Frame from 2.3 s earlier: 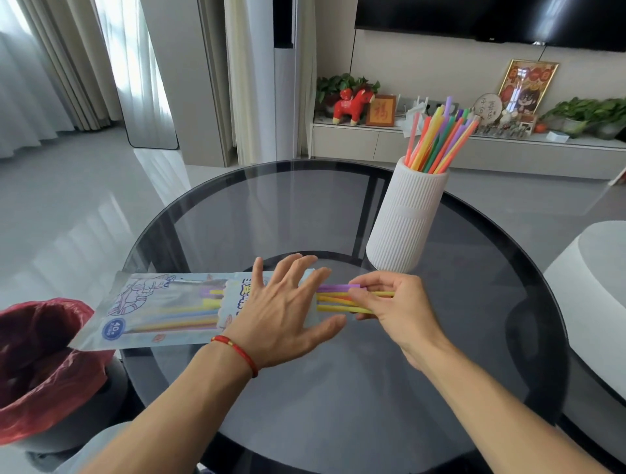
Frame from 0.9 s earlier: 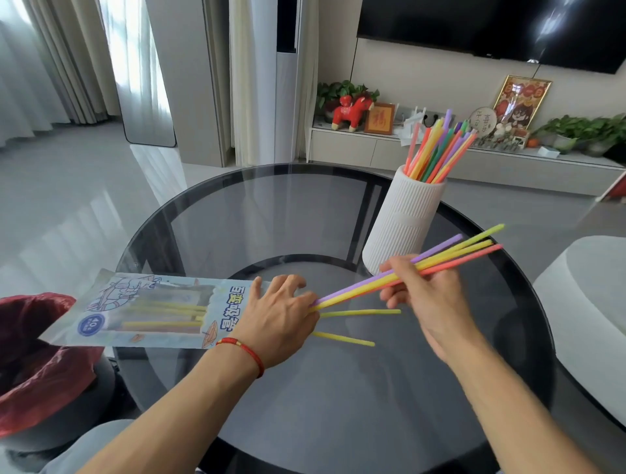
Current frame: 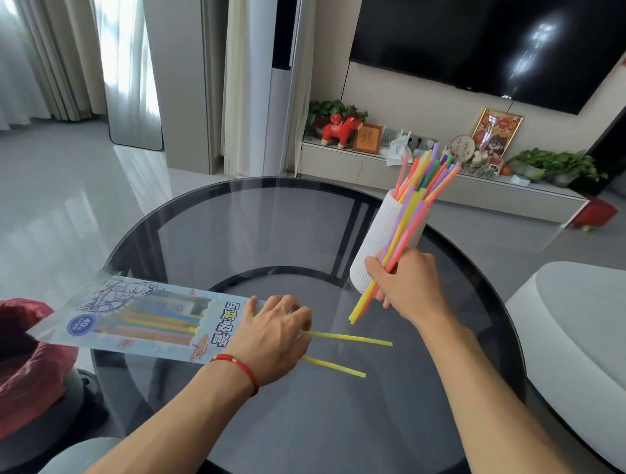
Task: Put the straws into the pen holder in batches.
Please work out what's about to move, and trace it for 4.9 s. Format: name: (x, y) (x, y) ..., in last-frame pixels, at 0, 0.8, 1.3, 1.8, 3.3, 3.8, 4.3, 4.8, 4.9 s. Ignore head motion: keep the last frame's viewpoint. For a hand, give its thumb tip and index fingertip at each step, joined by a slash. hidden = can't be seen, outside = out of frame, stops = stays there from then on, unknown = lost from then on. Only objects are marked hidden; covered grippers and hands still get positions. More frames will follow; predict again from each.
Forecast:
light blue plastic straw package: (159, 321) (171, 324) (171, 320) (171, 321) (199, 300) (208, 262) (203, 290) (197, 313) (196, 316)
bunch of purple, yellow and pink straws: (389, 254) (559, 134) (446, 156) (422, 176) hidden hidden hidden hidden hidden
bunch of yellow, blue and mauve straws: hidden hidden hidden hidden hidden (244, 298) (241, 312) (305, 320) (312, 322)
left hand: (309, 330)/(306, 328) (321, 329)/(316, 331) (322, 329)/(316, 330) (321, 328)/(317, 329) (280, 352)/(328, 289) (290, 341)/(344, 294) (270, 340)/(332, 283) (271, 359)/(316, 299) (301, 373)/(318, 307)
right hand: (372, 256)/(380, 284) (503, 130)/(486, 151) (439, 131)/(448, 163) (429, 166)/(460, 119) (327, 333)/(332, 341) (325, 334)/(311, 335) (320, 331)/(320, 331) (361, 322)/(359, 318) (366, 323)/(362, 317)

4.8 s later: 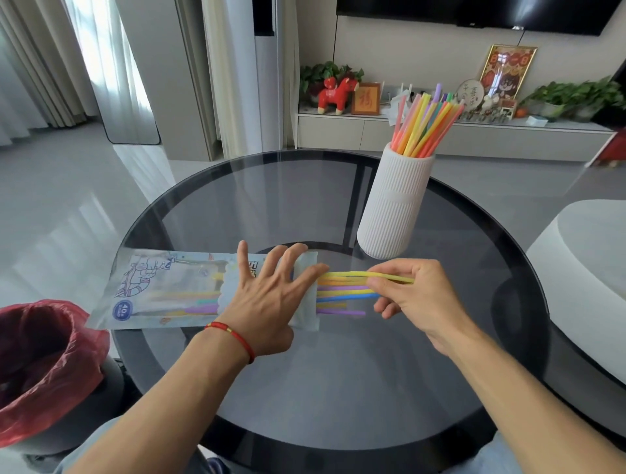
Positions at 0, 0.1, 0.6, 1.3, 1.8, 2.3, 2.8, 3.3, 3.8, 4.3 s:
light blue plastic straw package: (207, 290) (206, 293) (189, 298) (181, 306) (189, 304) (189, 304) (195, 303) stops
bunch of yellow, blue and mauve straws: (315, 286) (321, 287) (343, 277) (426, 253) (417, 202) (418, 222) (580, 87) (450, 72) (442, 87) (419, 116)
left hand: (286, 326)/(323, 265) (316, 336)/(326, 272) (319, 285)/(308, 281) (325, 298)/(317, 288) (327, 299)/(325, 300) (331, 302)/(325, 300) (334, 296)/(330, 295) stops
right hand: (372, 282)/(369, 278) (376, 282)/(372, 277) (434, 231)/(399, 258) (413, 240)/(408, 249) (398, 203)/(415, 226) (388, 241)/(394, 255) (493, 100)/(485, 115) (408, 112)/(425, 130) (424, 83)/(461, 71) (420, 98)/(440, 34)

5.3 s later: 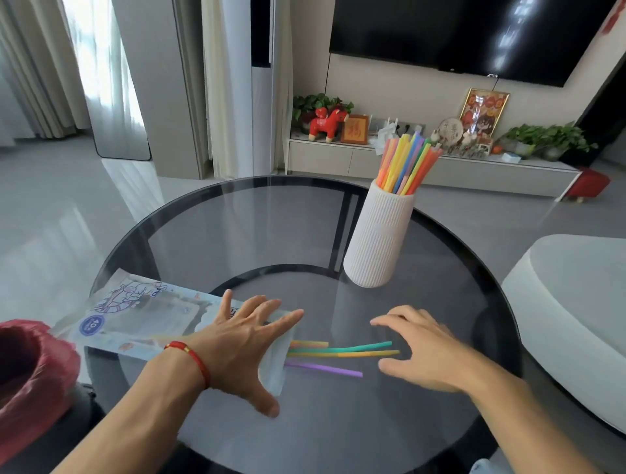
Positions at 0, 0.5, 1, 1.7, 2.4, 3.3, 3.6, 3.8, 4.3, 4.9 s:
light blue plastic straw package: (174, 324) (186, 315) (204, 209) (170, 270) (185, 342) (159, 343) stops
bunch of teal, yellow and purple straws: (289, 353) (288, 323) (273, 283) (315, 279) (403, 304) (504, 195) (529, 120) (470, 111) (421, 129) (404, 149)
left hand: (279, 412)/(300, 303) (316, 368)/(305, 284) (291, 353)/(334, 270) (276, 341)/(291, 239) (358, 303)/(337, 307) (314, 318)/(311, 297) (313, 311)/(311, 293) (315, 312)/(313, 293) (314, 310)/(312, 290) (314, 307)/(312, 287)
right hand: (377, 359)/(368, 324) (356, 317)/(342, 313) (325, 298)/(307, 312) (403, 300)/(401, 295) (503, 295)/(449, 288) (429, 211)/(424, 220) (455, 144)/(448, 153) (419, 153)/(421, 173) (411, 130)/(420, 155) (409, 127)/(435, 56)

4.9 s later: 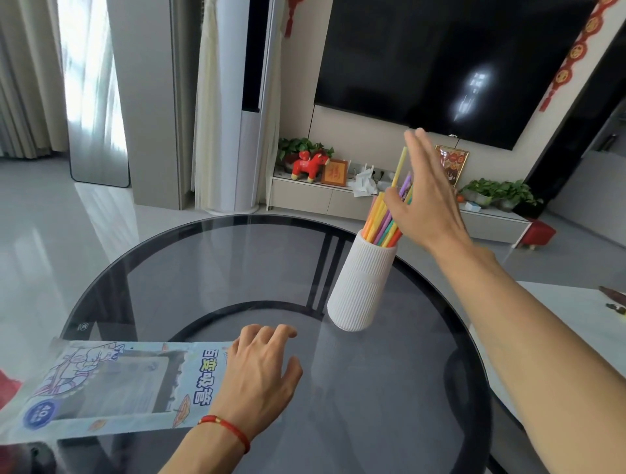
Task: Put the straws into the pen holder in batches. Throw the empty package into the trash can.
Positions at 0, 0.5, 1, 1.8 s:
light blue plastic straw package: (135, 388) (135, 388) (141, 379) outside
left hand: (299, 353)/(297, 332) (286, 350)/(285, 331) (202, 411)/(183, 391) outside
right hand: (389, 190)/(410, 136) (366, 224)/(357, 218) (208, 381)/(234, 368) outside

